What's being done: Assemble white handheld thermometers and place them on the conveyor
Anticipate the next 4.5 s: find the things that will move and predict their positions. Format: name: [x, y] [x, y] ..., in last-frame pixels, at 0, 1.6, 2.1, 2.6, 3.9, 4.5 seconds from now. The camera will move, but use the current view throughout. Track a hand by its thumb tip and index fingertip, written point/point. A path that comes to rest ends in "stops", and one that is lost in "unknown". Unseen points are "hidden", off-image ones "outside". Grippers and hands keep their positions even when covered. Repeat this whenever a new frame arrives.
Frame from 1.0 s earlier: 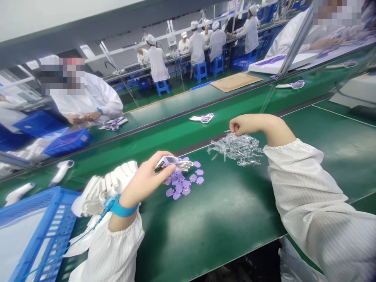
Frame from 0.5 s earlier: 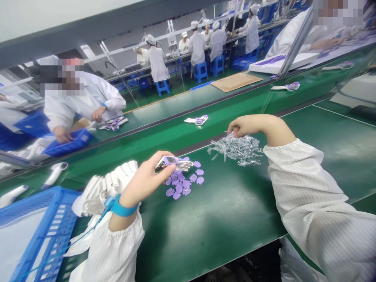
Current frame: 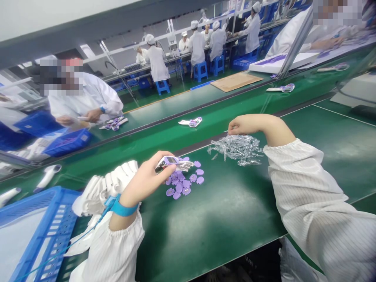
white and purple thermometer body: [175, 163] hidden hidden [190, 178] [173, 155] [173, 155]
white thermometer half shell: hidden [84, 268] [85, 264] [158, 111] [171, 161] [170, 163]
right hand: [231, 134]/[231, 135] [120, 229]/[118, 221] [109, 244]/[110, 245] [171, 167]/[164, 153] [192, 160]/[182, 146] [191, 164]/[176, 143]

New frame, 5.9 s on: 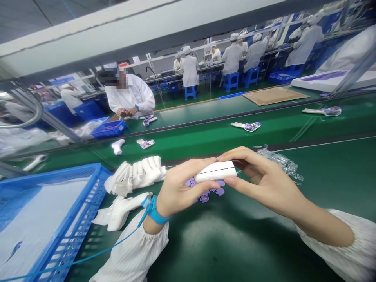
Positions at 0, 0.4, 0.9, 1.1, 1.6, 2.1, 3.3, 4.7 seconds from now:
white and purple thermometer body: [215, 167] [216, 169] [222, 179] [220, 175] [220, 167] [227, 158] [211, 176] [215, 165]
white thermometer half shell: [216, 174] [217, 176] [223, 185] [221, 179] [221, 172] [229, 161] [211, 179] [218, 168]
left hand: [222, 187]/[220, 163] [222, 186]/[221, 162] [229, 198]/[229, 170] [225, 191]/[226, 166] [219, 189]/[218, 161] [217, 180]/[210, 160] [220, 175]/[214, 172] [212, 174]/[210, 162]
right hand: [224, 176]/[219, 162] [224, 179]/[220, 165] [229, 187]/[230, 174] [227, 182]/[226, 170] [229, 181]/[223, 159] [234, 165]/[228, 150] [224, 154]/[222, 150] [222, 169]/[220, 162]

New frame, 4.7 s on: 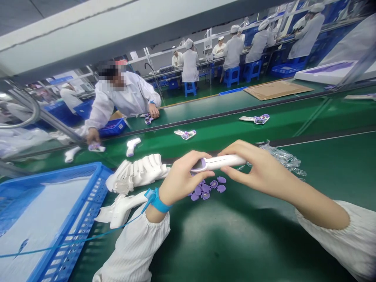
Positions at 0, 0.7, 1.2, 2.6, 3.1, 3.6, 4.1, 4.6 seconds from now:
white and purple thermometer body: [216, 162] [218, 149] [228, 167] [175, 138] stops
white thermometer half shell: [219, 165] [217, 146] [228, 165] [175, 138] stops
purple battery cap: hidden [247, 164] [264, 190] [176, 149] stops
white and purple thermometer body: [257, 119] [257, 119] [257, 119] [226, 123] [211, 138] outside [205, 193] [209, 190]
left hand: [213, 171]/[211, 159] [202, 163]/[208, 154] [206, 168]/[216, 161] unknown
right hand: [224, 166]/[221, 159] [226, 147]/[222, 154] [221, 162]/[230, 181] [205, 127]/[206, 123] [218, 142]/[205, 141] outside [218, 193]/[216, 188] [233, 185]/[235, 189]

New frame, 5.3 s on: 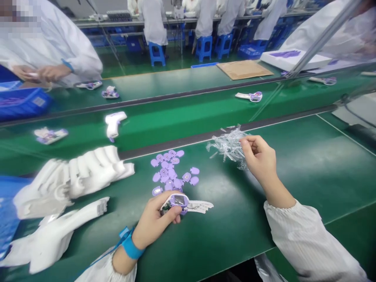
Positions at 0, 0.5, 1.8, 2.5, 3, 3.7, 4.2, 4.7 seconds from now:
white and purple thermometer body: [185, 204] [188, 221] [169, 185] [178, 202] [178, 215] [188, 204] [180, 208] [171, 215]
white thermometer half shell: [62, 231] [62, 231] [173, 189] [175, 208] [182, 219] [192, 208] [181, 213] [174, 219]
purple battery cap: hidden hidden hidden hidden hidden [181, 178] [186, 172] [166, 218]
left hand: [183, 204]/[186, 200] [187, 224]/[193, 211] [161, 191]/[170, 182] [182, 212]/[181, 191] [184, 238]/[183, 201] [187, 222]/[185, 199] [186, 218]/[186, 201] [186, 225]/[183, 206]
right hand: [242, 143]/[239, 144] [120, 203]/[119, 199] [190, 185]/[178, 173] [183, 219]/[172, 186] [183, 225]/[181, 213] [203, 205]/[190, 184] [190, 174]/[188, 176] [174, 209]/[187, 224]

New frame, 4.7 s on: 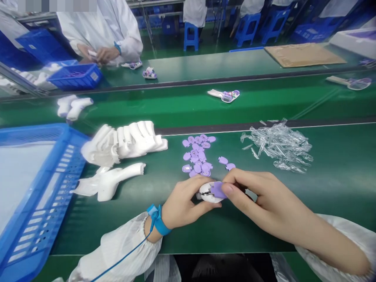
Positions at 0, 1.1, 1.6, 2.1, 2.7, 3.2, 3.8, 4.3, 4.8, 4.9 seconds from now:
white and purple thermometer body: [210, 192] [212, 209] [226, 201] [229, 204] [253, 226] [250, 230] [248, 220] [245, 82] [188, 85] [188, 85]
white thermometer half shell: [210, 197] [209, 211] [228, 206] [232, 205] [254, 223] [252, 228] [249, 219] [247, 86] [188, 83] [188, 83]
purple battery cap: [219, 190] [225, 209] hidden hidden outside outside [305, 271] [225, 169] [179, 111] [179, 111]
white and purple thermometer body: [351, 83] [351, 83] [351, 83] [351, 83] [351, 83] [351, 83] [351, 83] [351, 83] [351, 83] [293, 58]
left hand: [224, 205]/[218, 188] [214, 206]/[209, 205] [214, 199]/[217, 184] [217, 201]/[223, 195] [218, 212]/[228, 205] [215, 212]/[231, 215] [216, 205]/[224, 195] [208, 183]/[217, 182] [212, 189]/[218, 193] [212, 187]/[217, 192]
right hand: [221, 185]/[230, 203] [208, 206]/[209, 208] [242, 195]/[237, 186] [225, 201]/[220, 198] [239, 213]/[229, 226] [234, 215]/[232, 235] [230, 206]/[227, 223] [230, 109]/[231, 107] [232, 92]/[237, 84] [241, 88]/[245, 81]

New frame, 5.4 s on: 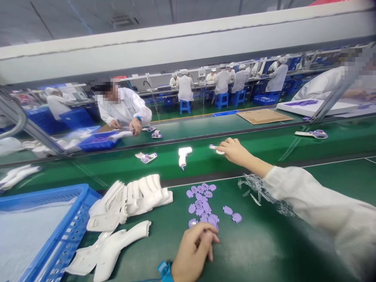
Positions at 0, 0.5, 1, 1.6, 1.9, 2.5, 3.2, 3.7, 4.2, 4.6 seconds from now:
white and purple thermometer body: [218, 149] [217, 238] [215, 242] [217, 245] [218, 244] [220, 245] [231, 271] [230, 271] [201, 233] [208, 220]
white thermometer half shell: [116, 244] [116, 244] [116, 244] [116, 244] [116, 244] [116, 244] [115, 241] [119, 236] [213, 207] [212, 225]
clear protective film strip: hidden hidden hidden [229, 240] [248, 198] [249, 187] hidden hidden hidden hidden
left hand: [209, 228]/[218, 235] [206, 228]/[212, 234] [221, 247]/[221, 236] [222, 251]/[222, 239] [219, 244]/[220, 239] [222, 249]/[221, 244] [233, 275]/[229, 267] [230, 271]/[229, 258] [192, 210]/[212, 220] [207, 229]/[208, 217]
right hand: [225, 154]/[217, 152] [247, 227]/[227, 228] [231, 235]/[233, 239] [231, 238]/[236, 247] [256, 198]/[258, 204] [258, 191]/[252, 191] [133, 236]/[132, 226] [135, 233]/[133, 223] [230, 209]/[221, 193] [230, 226]/[216, 211]

